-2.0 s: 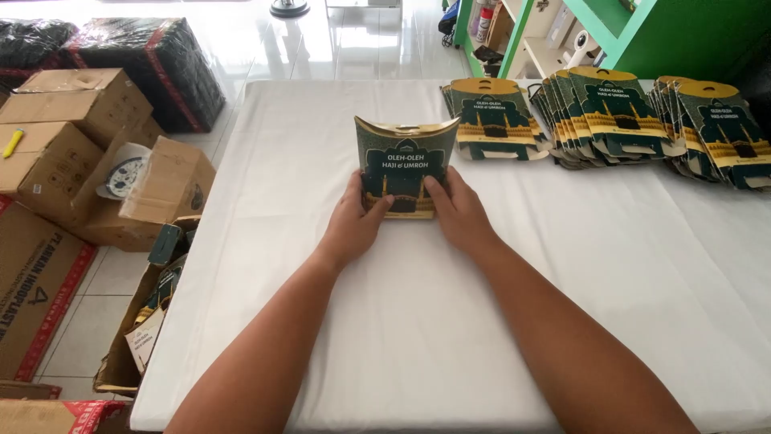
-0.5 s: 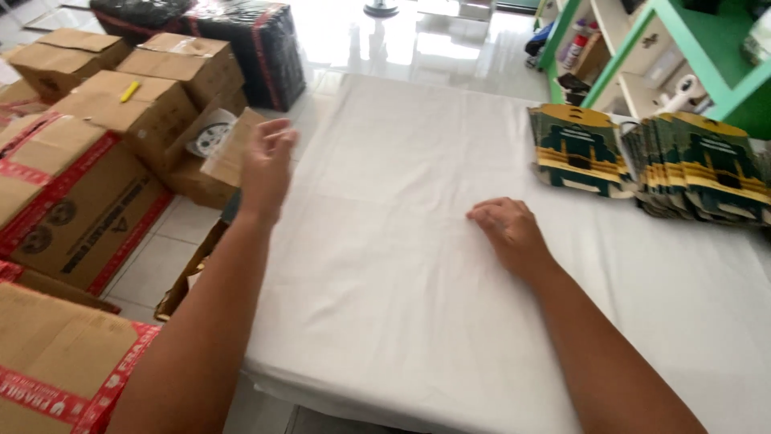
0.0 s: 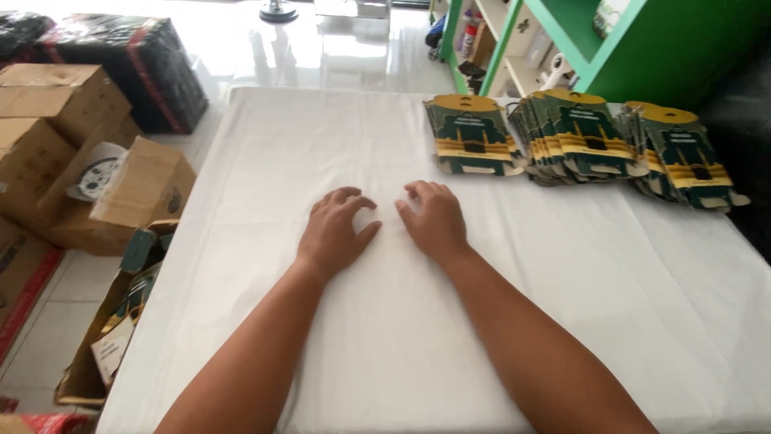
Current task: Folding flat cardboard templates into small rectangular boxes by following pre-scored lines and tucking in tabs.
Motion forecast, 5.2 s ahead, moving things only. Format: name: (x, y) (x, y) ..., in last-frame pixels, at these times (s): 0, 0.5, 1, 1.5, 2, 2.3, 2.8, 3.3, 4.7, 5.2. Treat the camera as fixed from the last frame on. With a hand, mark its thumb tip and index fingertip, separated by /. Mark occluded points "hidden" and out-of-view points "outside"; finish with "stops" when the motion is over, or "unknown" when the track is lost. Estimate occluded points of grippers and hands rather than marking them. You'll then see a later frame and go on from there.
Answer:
green and gold cardboard box template: (472, 134) (469, 126) (473, 85) (366, 200) (388, 170) (380, 183) (370, 199) (369, 192) (393, 208) (397, 208)
left hand: (378, 225)/(374, 206) (372, 216)/(368, 193) (373, 211)/(367, 189) (286, 166)/(336, 177) (364, 205)/(363, 178) (364, 214)/(356, 181) (411, 241)/(348, 158) (388, 228)/(337, 161) (362, 216)/(369, 201) (375, 225)/(391, 218)
right hand: (399, 200)/(406, 190) (431, 144)/(462, 120) (491, 99)/(496, 104) (411, 201)/(406, 197) (420, 181)/(412, 176) (402, 196)/(406, 179) (375, 216)/(375, 153) (405, 212)/(417, 159) (408, 219)/(412, 204) (412, 224)/(417, 180)

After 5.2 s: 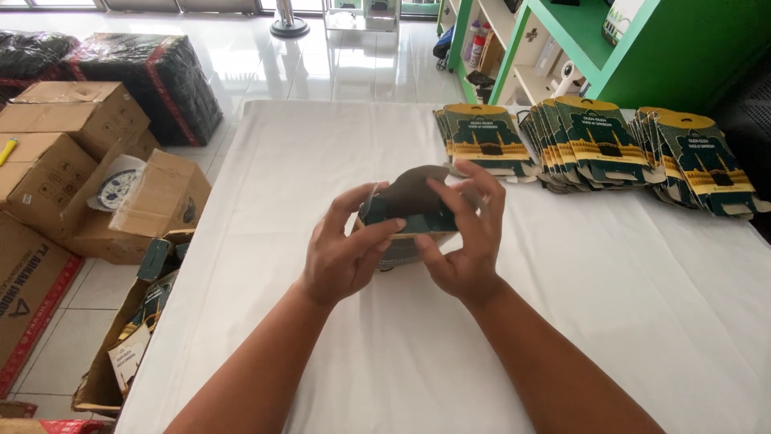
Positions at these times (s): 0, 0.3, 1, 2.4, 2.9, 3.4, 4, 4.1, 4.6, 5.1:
green and gold cardboard box template: (407, 219) (394, 219) (387, 216) (401, 213) (399, 212) (388, 212) (416, 208) (414, 207) (394, 206) (398, 201)
left hand: (385, 236)/(401, 229) (369, 232)/(369, 226) (365, 213)/(349, 198) (397, 244)/(384, 233) (399, 243)/(385, 235) (358, 219)/(326, 150) (413, 249)/(396, 221) (418, 251)/(399, 223) (399, 252)/(390, 222) (395, 247)/(388, 241)
right hand: (422, 235)/(427, 192) (412, 232)/(407, 220) (431, 234)/(411, 209) (408, 238)/(409, 232) (402, 240)/(420, 238) (395, 245)/(431, 229) (433, 216)/(416, 211) (420, 239)/(411, 218) (407, 244)/(418, 226) (407, 241)/(398, 236)

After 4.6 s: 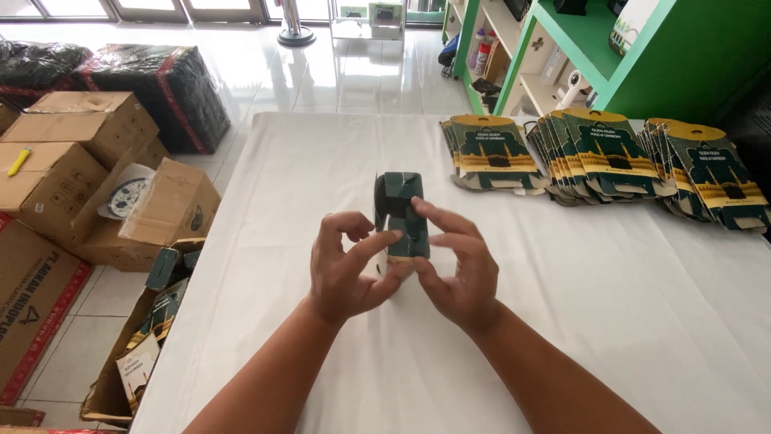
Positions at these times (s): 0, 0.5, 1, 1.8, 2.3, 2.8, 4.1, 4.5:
green and gold cardboard box template: (401, 219) (405, 215) (401, 212) (406, 226) (415, 222) (413, 218) (389, 212) (407, 198)
left hand: (405, 265)/(397, 235) (402, 260)/(395, 254) (398, 235)/(375, 221) (403, 245)/(392, 239) (409, 250)/(384, 239) (406, 240)/(382, 222) (399, 227)/(391, 227) (384, 215)/(380, 200)
right hand: (414, 259)/(425, 240) (414, 255)/(405, 250) (427, 277)/(432, 234) (405, 239)/(417, 237) (416, 234)/(425, 240) (418, 236)/(418, 224) (411, 237)/(411, 217) (433, 215)/(436, 201)

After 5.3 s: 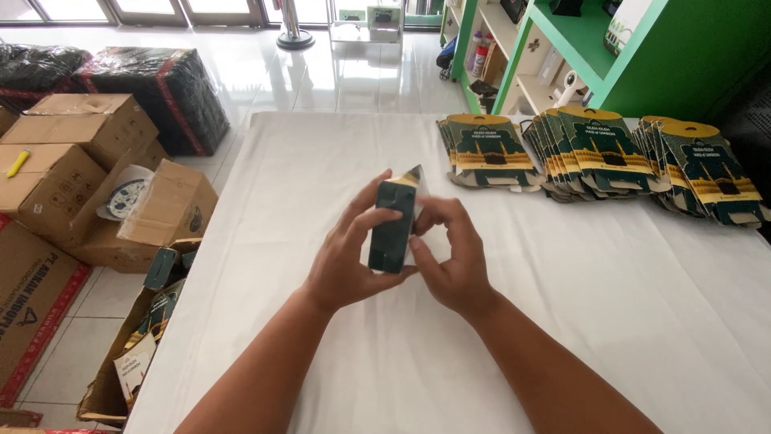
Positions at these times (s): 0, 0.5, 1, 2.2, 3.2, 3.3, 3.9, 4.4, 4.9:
green and gold cardboard box template: (395, 223) (425, 238) (395, 208) (394, 215) (405, 227) (408, 224) (415, 182) (399, 223) (383, 214)
left hand: (423, 270)/(400, 213) (421, 292)/(434, 241) (413, 252)/(397, 207) (385, 234)/(364, 178) (413, 262)/(389, 213) (405, 241)/(388, 206) (376, 209)/(352, 185) (408, 242)/(357, 176) (400, 236)/(349, 181)
right hand: (416, 238)/(416, 202) (455, 220)/(439, 199) (410, 232)/(416, 190) (408, 238)/(422, 195) (419, 248)/(429, 212) (426, 245)/(439, 207) (421, 212)/(463, 170) (419, 229)/(456, 173) (420, 235)/(443, 169)

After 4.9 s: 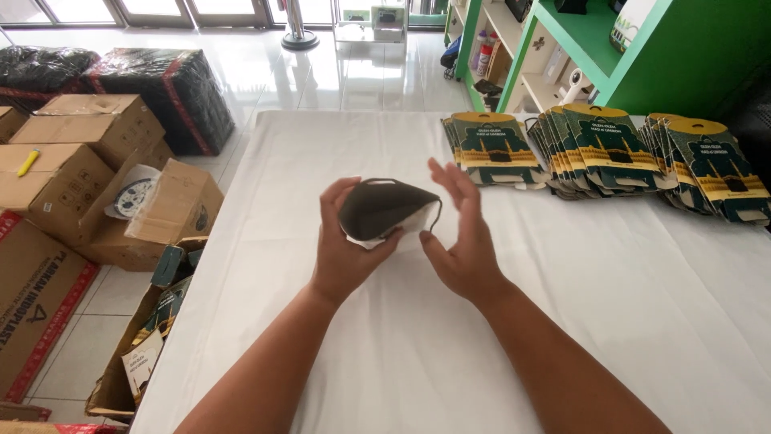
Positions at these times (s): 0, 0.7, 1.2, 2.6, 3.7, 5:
green and gold cardboard box template: (388, 212) (404, 227) (400, 216) (405, 216) (406, 223) (409, 204)
left hand: (404, 234)/(354, 179) (415, 252)/(384, 188) (398, 235)/(372, 180) (362, 207)/(379, 192) (365, 215)/(390, 200) (398, 240)/(383, 211)
right hand: (425, 233)/(448, 167) (422, 261)/(399, 229) (426, 227)/(433, 213) (454, 207)/(439, 184) (436, 216)/(442, 191) (410, 225)/(426, 210)

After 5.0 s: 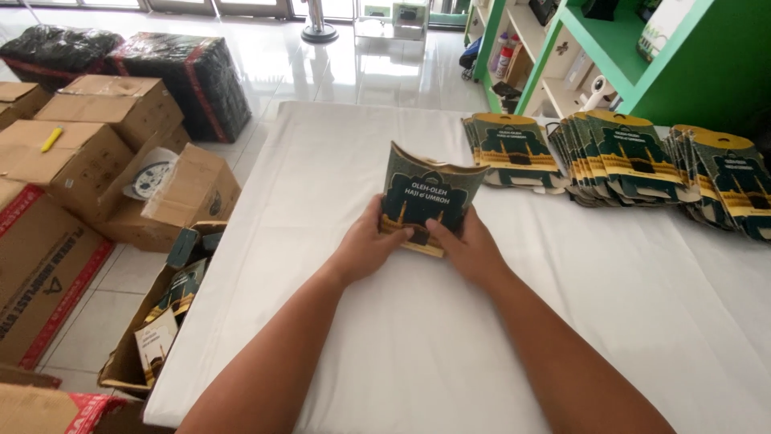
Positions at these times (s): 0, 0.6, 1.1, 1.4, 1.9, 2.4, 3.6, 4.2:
green and gold cardboard box template: (428, 201) (118, 235) (142, 307) (156, 347) stops
green and gold cardboard box template: (516, 149) (516, 149) (516, 149) (516, 149) (516, 149) (514, 146) (432, 193) (422, 202)
left hand: (415, 236)/(401, 206) (99, 241)/(88, 232) (190, 218)/(185, 213) (389, 201)/(381, 181) (426, 218)/(422, 211) (427, 217)/(421, 209) (410, 192)/(406, 182) (453, 240)/(395, 153)
right hand: (428, 222)/(443, 208) (421, 245)/(420, 239) (424, 249)/(423, 241) (418, 234)/(420, 227) (461, 174)/(464, 173) (500, 150)/(510, 150) (486, 202)/(464, 181) (435, 213)/(421, 175)

